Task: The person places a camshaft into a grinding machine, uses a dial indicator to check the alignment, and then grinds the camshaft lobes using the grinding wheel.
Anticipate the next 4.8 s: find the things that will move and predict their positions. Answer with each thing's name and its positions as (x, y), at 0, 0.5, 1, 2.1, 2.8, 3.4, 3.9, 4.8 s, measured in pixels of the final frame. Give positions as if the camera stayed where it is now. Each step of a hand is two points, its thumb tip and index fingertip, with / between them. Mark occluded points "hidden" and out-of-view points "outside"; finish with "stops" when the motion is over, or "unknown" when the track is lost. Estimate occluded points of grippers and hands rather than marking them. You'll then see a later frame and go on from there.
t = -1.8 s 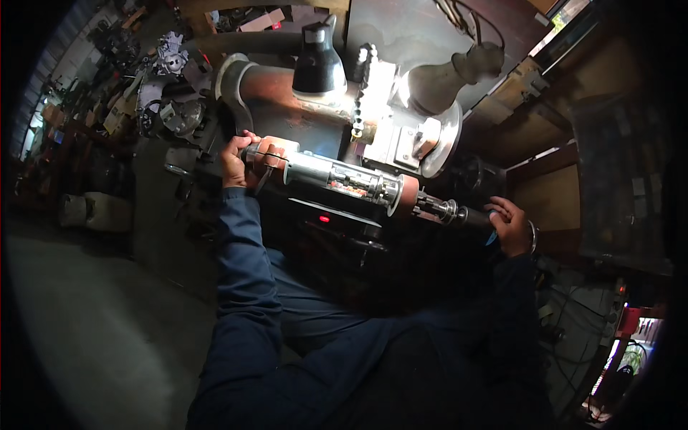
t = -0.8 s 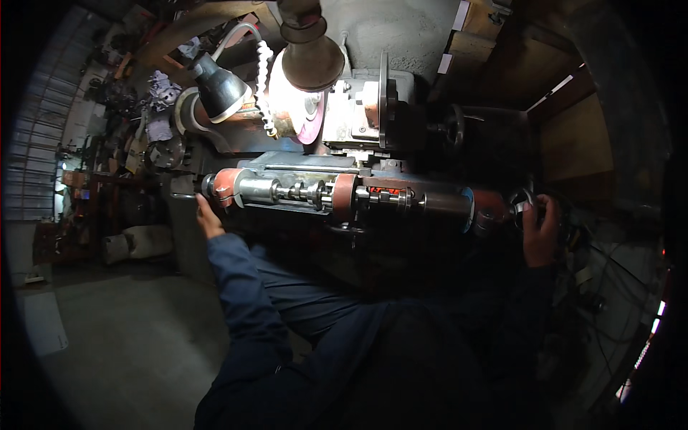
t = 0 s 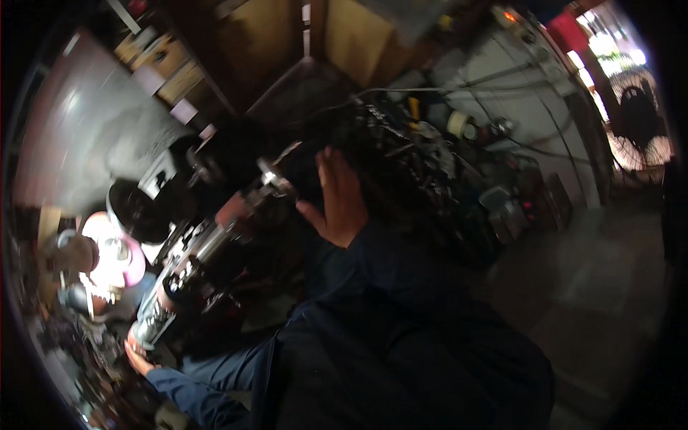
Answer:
left hand: (122, 342)/(126, 338) (112, 340)/(115, 333) (122, 337)/(127, 336) (120, 332)/(119, 319) (126, 318)/(125, 312) (128, 328)/(127, 327) (127, 327)/(129, 325) (146, 329)/(146, 319)
right hand: (306, 199)/(330, 153) (433, 208)/(435, 213) (454, 203)/(448, 205) (123, 336)/(130, 330) (129, 333)/(136, 327) (140, 350)/(127, 351) (128, 346)/(131, 339) (242, 266)/(220, 251)

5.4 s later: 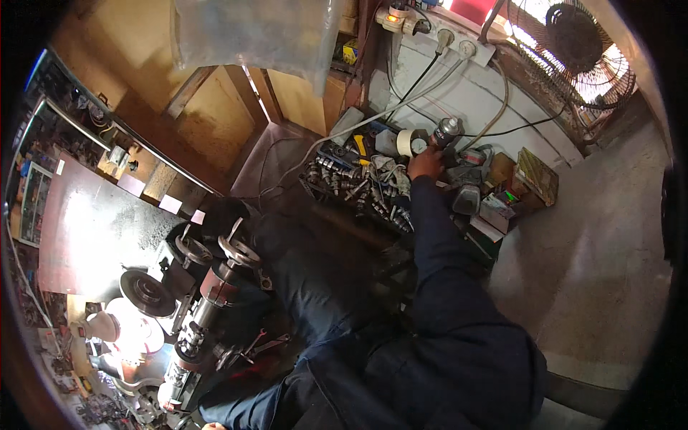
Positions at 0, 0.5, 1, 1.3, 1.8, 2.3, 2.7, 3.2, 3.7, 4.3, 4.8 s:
dial indicator on red-armed magnetic stand: (419, 146) (418, 158) (423, 131) (143, 361) (133, 427) (134, 425) (131, 412) (131, 406) (133, 400) (135, 401) (133, 406)
left hand: (212, 408)/(202, 403) (242, 391)/(243, 395) (271, 344)/(245, 316) (209, 338)/(172, 323) (170, 389)/(157, 385) (176, 394)/(154, 387) (172, 393)/(169, 388) (144, 369)/(144, 372) (148, 372)/(145, 369) (138, 366)/(144, 373) (181, 391)/(166, 385)
right hand: (413, 156)/(430, 146) (417, 161)/(431, 149) (416, 146)/(437, 121) (202, 294)/(192, 241) (165, 362)/(156, 355) (174, 363)/(168, 359) (170, 367)/(156, 354) (162, 376)/(145, 357) (161, 378)/(142, 359) stops

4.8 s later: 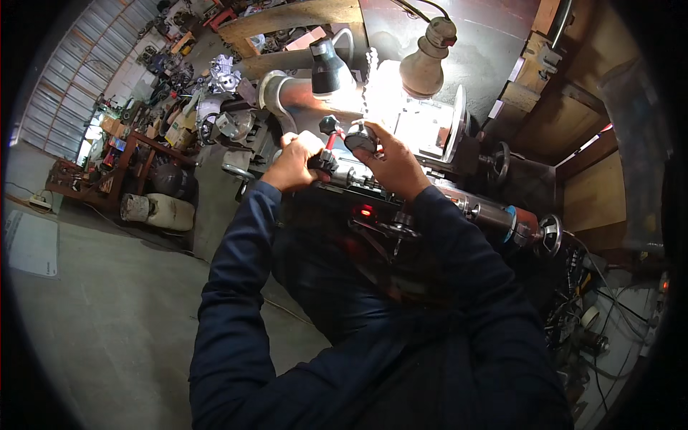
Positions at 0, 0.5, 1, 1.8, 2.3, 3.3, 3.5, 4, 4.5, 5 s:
left hand: (324, 180)/(325, 158) (345, 123)/(343, 106) (342, 110)/(337, 105) (341, 112)/(336, 110) (342, 123)/(340, 116) (326, 122)/(326, 119) (328, 126)/(327, 123) (328, 127)/(328, 122) (281, 120)/(286, 119) (257, 158)/(269, 160)
right hand: (356, 152)/(359, 125) (360, 149)/(372, 128) (357, 142)/(366, 128) (356, 145)/(369, 126) (356, 147)/(375, 125) (346, 148)/(360, 126) (346, 147)/(356, 126) (346, 148)/(359, 122) (347, 161)/(364, 126) (359, 166)/(386, 123)

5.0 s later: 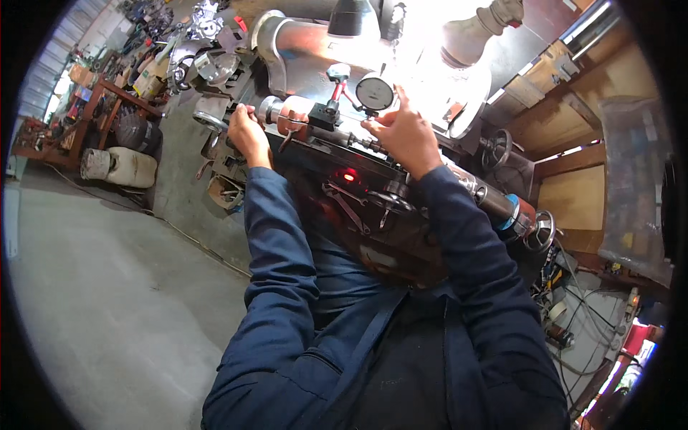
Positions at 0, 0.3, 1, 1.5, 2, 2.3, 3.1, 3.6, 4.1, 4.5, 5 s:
sheet metal splash guard: (349, 158) (349, 158) (349, 158) (349, 158) (358, 163) (361, 160) (359, 156) (366, 152) (324, 162) (189, 172) (227, 180)
left hand: (240, 106)/(253, 110) (244, 98)/(255, 99) (253, 98)/(264, 97) (254, 132)/(254, 131) (395, 175)/(329, 149) (395, 173)/(339, 146) (355, 166)/(293, 144) (406, 164)/(320, 149) (364, 173)/(294, 148) (224, 177)/(146, 201) (285, 178)/(246, 163)
right hand: (366, 128)/(401, 86) (552, 180)/(551, 167) (542, 248)/(540, 244) (542, 237)/(538, 235) (515, 212)/(533, 197) (517, 206)/(524, 194) (520, 192)/(523, 185) (521, 193)/(524, 184) (521, 191)/(523, 182) (529, 192)/(530, 183) (540, 203)/(542, 194)

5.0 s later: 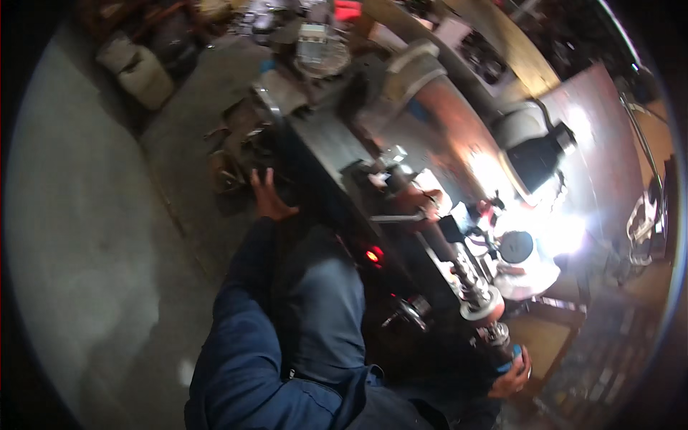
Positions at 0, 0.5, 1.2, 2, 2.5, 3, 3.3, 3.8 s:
chrome spindle handwheel: (520, 375) (520, 375) (520, 375) (520, 375) (520, 375) (503, 369) stops
steel camshaft: (473, 288) (473, 288) (473, 288) (473, 288) (473, 288) (430, 265) (428, 266) (424, 257)
left hand: (297, 206)/(265, 167) (271, 205)/(248, 184) (397, 228)/(412, 231) (397, 233)/(431, 223) (359, 210)/(356, 176) (404, 192)/(406, 184) (408, 195)/(409, 190) (356, 199)/(360, 181)
right hand: (521, 357)/(525, 349) (516, 358)/(521, 350) (516, 339)/(519, 333) (516, 340)/(519, 334) (503, 358)/(511, 351) (504, 372)/(505, 365) (512, 375)/(509, 369) (510, 364)/(505, 360)

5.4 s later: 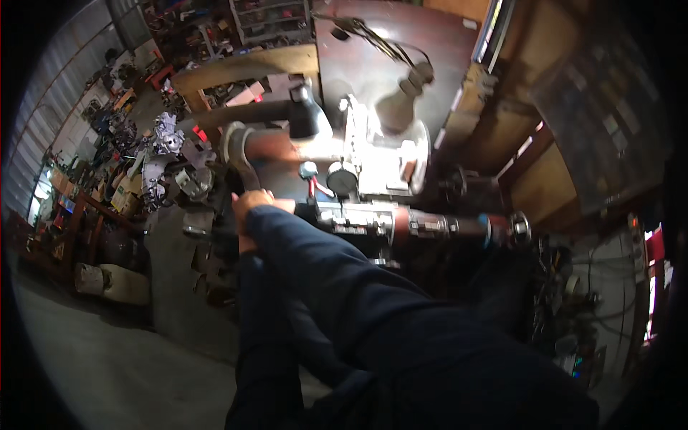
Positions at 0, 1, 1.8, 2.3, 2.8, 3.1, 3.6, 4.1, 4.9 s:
steel camshaft: (371, 223) (367, 229) (365, 236) (363, 234) (378, 228) (381, 231) (384, 232) (384, 232) (368, 238)
left hand: (236, 203)/(254, 197) (333, 236)/(331, 224) (336, 232)/(326, 220) (247, 203)/(258, 203) (258, 212)/(260, 205) (257, 209)/(261, 208) (235, 213)/(242, 212) (258, 191)/(266, 216) (328, 233)/(319, 217)
right hand: (231, 207)/(240, 198) (374, 242)/(381, 223) (375, 245)/(379, 231) (374, 245)/(381, 234) (528, 212)/(527, 205) (527, 230)/(526, 218) (533, 247)/(533, 240) (526, 209)/(526, 211) (376, 241)/(379, 231)

